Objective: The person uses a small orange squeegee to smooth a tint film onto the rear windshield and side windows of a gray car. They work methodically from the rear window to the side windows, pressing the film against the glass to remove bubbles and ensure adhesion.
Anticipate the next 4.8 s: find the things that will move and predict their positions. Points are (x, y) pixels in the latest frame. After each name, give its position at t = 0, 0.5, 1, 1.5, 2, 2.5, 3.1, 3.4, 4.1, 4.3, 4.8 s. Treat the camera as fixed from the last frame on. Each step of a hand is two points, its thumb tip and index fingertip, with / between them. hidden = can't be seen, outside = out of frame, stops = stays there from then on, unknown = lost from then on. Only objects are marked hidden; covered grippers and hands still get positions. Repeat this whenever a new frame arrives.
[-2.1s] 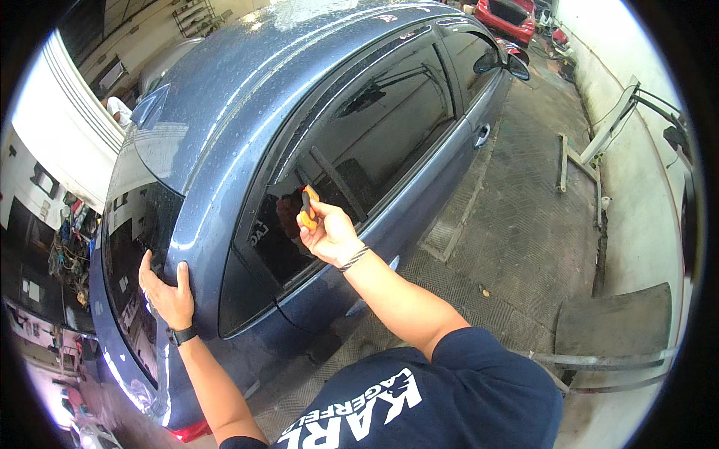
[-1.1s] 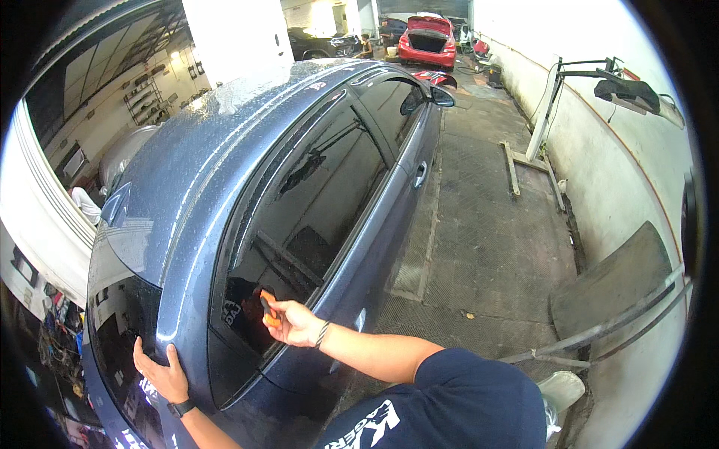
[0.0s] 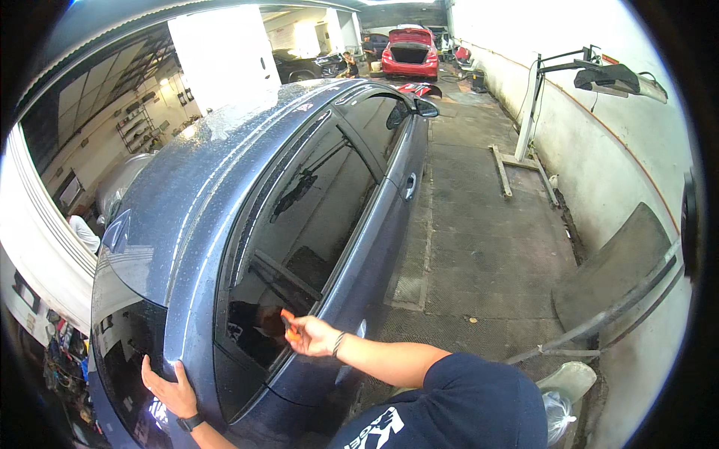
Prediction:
small orange and black squeegee scraper: (291, 324) (263, 346) (260, 289) (258, 287) (265, 274) (269, 265) (266, 279) (265, 288) (284, 280) (298, 281) (312, 290)
right hand: (289, 317)/(286, 324) (261, 341)/(256, 341) (261, 281)/(254, 278) (258, 279)/(257, 287) (259, 268)/(266, 274) (261, 260)/(269, 267) (260, 277)/(267, 282) (260, 286)/(268, 291) (279, 277)/(284, 280) (292, 277)/(297, 281) (306, 287)/(309, 288)

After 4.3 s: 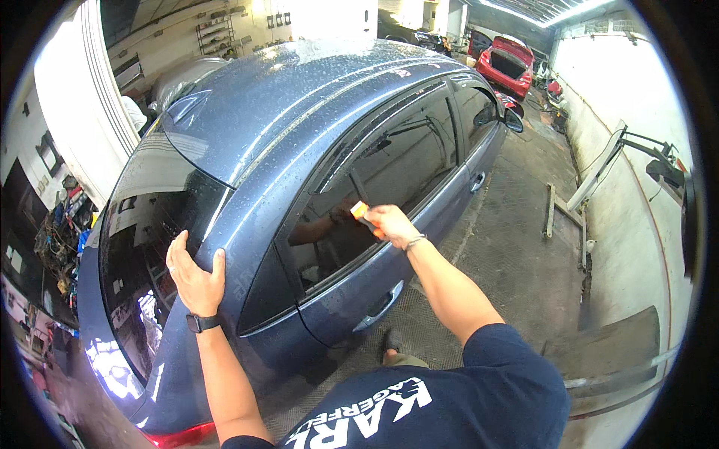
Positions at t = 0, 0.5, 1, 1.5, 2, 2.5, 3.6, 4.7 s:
small orange and black squeegee scraper: (366, 218) (372, 232) (363, 240) (358, 255) (504, 337) (522, 312) (462, 205) (464, 214)
left hand: (215, 252)/(183, 232) (215, 254)/(182, 232) (209, 253)/(180, 233) (328, 288)/(306, 254) (343, 263)/(316, 240) (327, 261)/(288, 267) (343, 241)/(309, 253) (396, 219)/(370, 206)
right hand: (363, 211)/(364, 218) (370, 227)/(369, 229) (360, 235)/(361, 240) (357, 256)/(353, 256) (505, 333)/(502, 335) (524, 307)/(521, 310) (466, 207)/(455, 201) (467, 220)/(458, 216)

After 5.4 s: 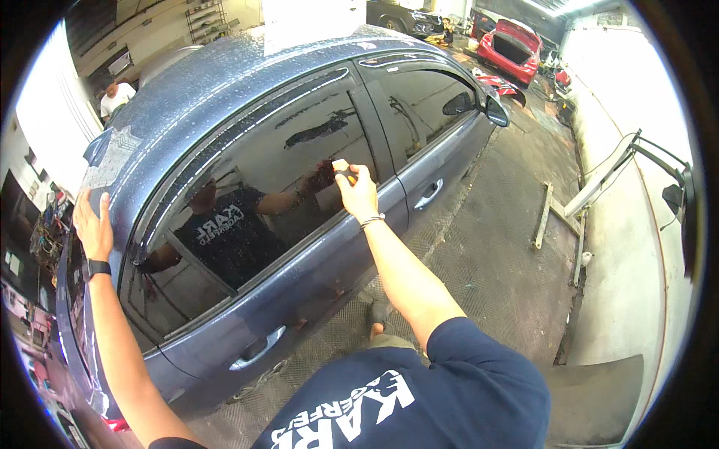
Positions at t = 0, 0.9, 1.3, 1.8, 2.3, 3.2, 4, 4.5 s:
small orange and black squeegee scraper: (345, 172) (359, 131) (359, 109) (356, 109) (356, 129) (364, 153) (356, 112) (356, 109)
left hand: (103, 198)/(86, 189) (102, 222)/(85, 213) stops
right hand: (338, 176)/(352, 167) (354, 135)/(364, 129) (353, 112)/(364, 105) (350, 114)/(362, 105) (353, 132)/(358, 124) (360, 157)/(369, 148) (352, 123)/(359, 108) (345, 116)/(353, 100)

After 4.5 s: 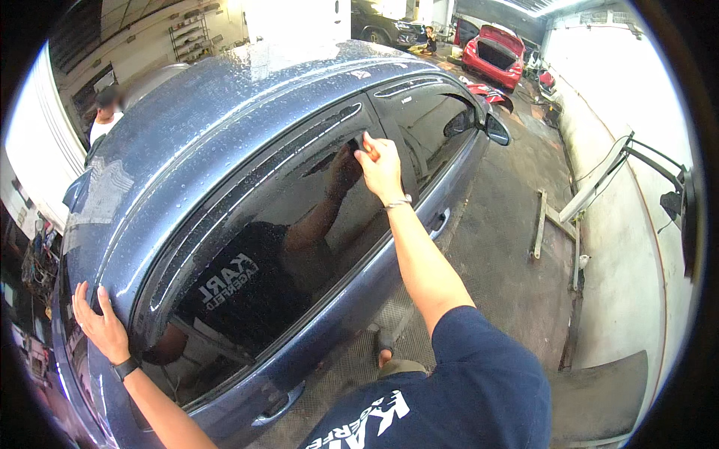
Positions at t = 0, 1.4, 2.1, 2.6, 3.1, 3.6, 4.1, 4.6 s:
small orange and black squeegee scraper: (367, 147) (354, 157) (348, 161) (341, 167) (333, 175) (329, 178) (323, 187) (316, 193)
right hand: (356, 155)/(364, 137) (351, 174)/(359, 159) (339, 168)/(345, 155) (334, 180)/(340, 167) (330, 189)/(336, 174) (325, 194)/(330, 179) (321, 206)/(326, 192) (315, 213)/(321, 200)

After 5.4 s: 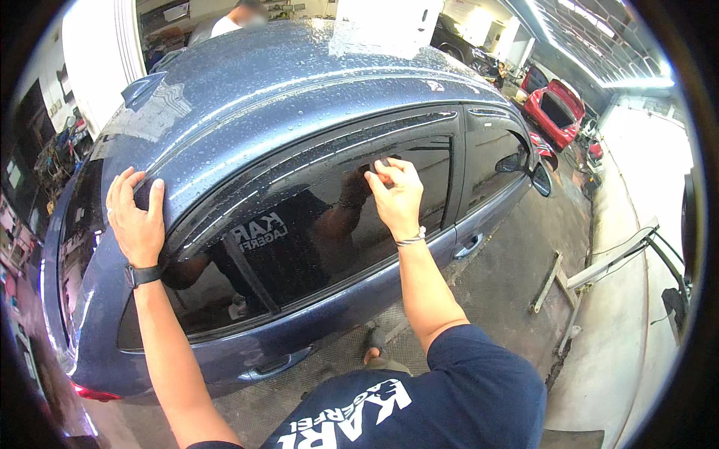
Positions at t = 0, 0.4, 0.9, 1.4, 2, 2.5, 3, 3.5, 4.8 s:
small orange and black squeegee scraper: (380, 171) (370, 179) (362, 181) (351, 183) (335, 195) (324, 202) (314, 212) (301, 226) (258, 235)
right hand: (369, 177)/(377, 166) (361, 187)/(368, 176) (348, 187)/(356, 176) (337, 186)/(345, 175) (330, 213)/(338, 202) (319, 221)/(326, 210) (313, 235)/(319, 223) (301, 249)/(306, 237) (256, 253)/(260, 240)

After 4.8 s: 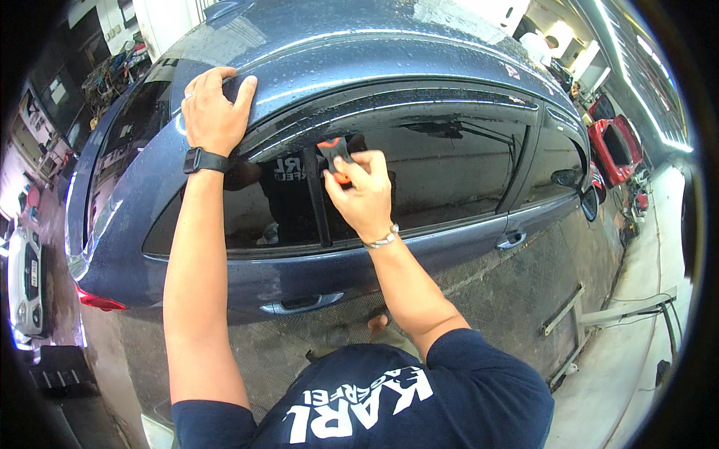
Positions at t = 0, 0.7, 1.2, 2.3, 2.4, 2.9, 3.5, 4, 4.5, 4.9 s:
small orange and black squeegee scraper: (337, 158) (337, 164) (415, 177) (342, 167) (342, 167) (360, 153) (367, 178) (459, 240) (465, 173) (441, 162)
left hand: (249, 79)/(231, 72) (249, 79)/(229, 72) (242, 78)/(222, 73) (256, 79)/(232, 66) (252, 80)/(229, 67) (258, 81)/(237, 67) (343, 199)/(349, 167) (422, 190)/(404, 139) (378, 220)/(359, 172) (372, 265)/(362, 224)
right hand: (330, 176)/(338, 163) (334, 185)/(342, 174) (408, 200)/(420, 180) (345, 166)/(350, 161) (344, 167)/(349, 163) (364, 153)/(370, 148) (373, 179)/(377, 174) (463, 239)/(462, 238) (471, 175)/(468, 172) (446, 163)/(443, 161)

